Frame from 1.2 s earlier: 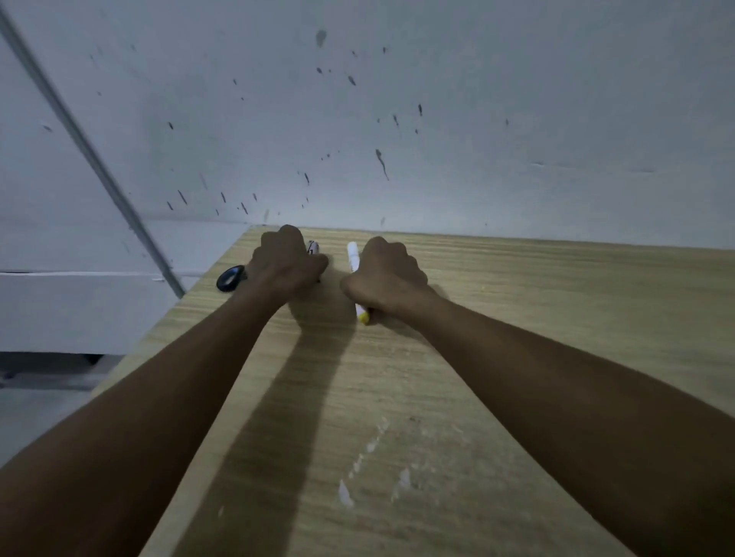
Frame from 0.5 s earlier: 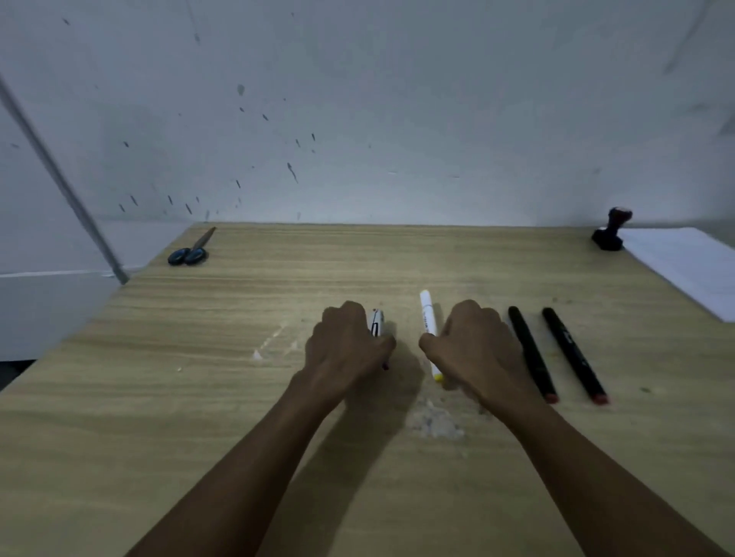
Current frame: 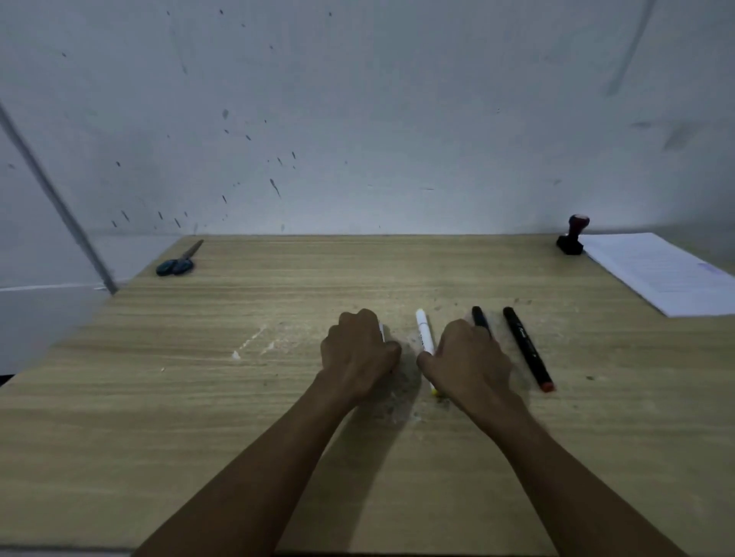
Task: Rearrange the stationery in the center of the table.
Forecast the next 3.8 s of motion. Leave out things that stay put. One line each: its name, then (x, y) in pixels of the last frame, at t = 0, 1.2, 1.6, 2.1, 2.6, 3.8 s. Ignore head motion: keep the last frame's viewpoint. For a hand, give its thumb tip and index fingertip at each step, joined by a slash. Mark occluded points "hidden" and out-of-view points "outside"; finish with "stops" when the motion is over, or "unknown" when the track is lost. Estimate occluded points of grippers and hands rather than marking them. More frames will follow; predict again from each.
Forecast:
blue-handled scissors: (181, 261) (181, 261) (182, 255) (186, 259) (224, 293) (316, 358)
left hand: (393, 341)/(374, 332) (258, 297)/(242, 293) (186, 264)/(173, 261) (203, 266)/(182, 260) (242, 304)/(223, 314) (345, 371)/(310, 335)
right hand: (422, 347)/(443, 346) (315, 314)/(332, 301) (255, 298)/(270, 288) (265, 292)/(276, 282) (285, 316)/(298, 307) (391, 369)/(403, 357)

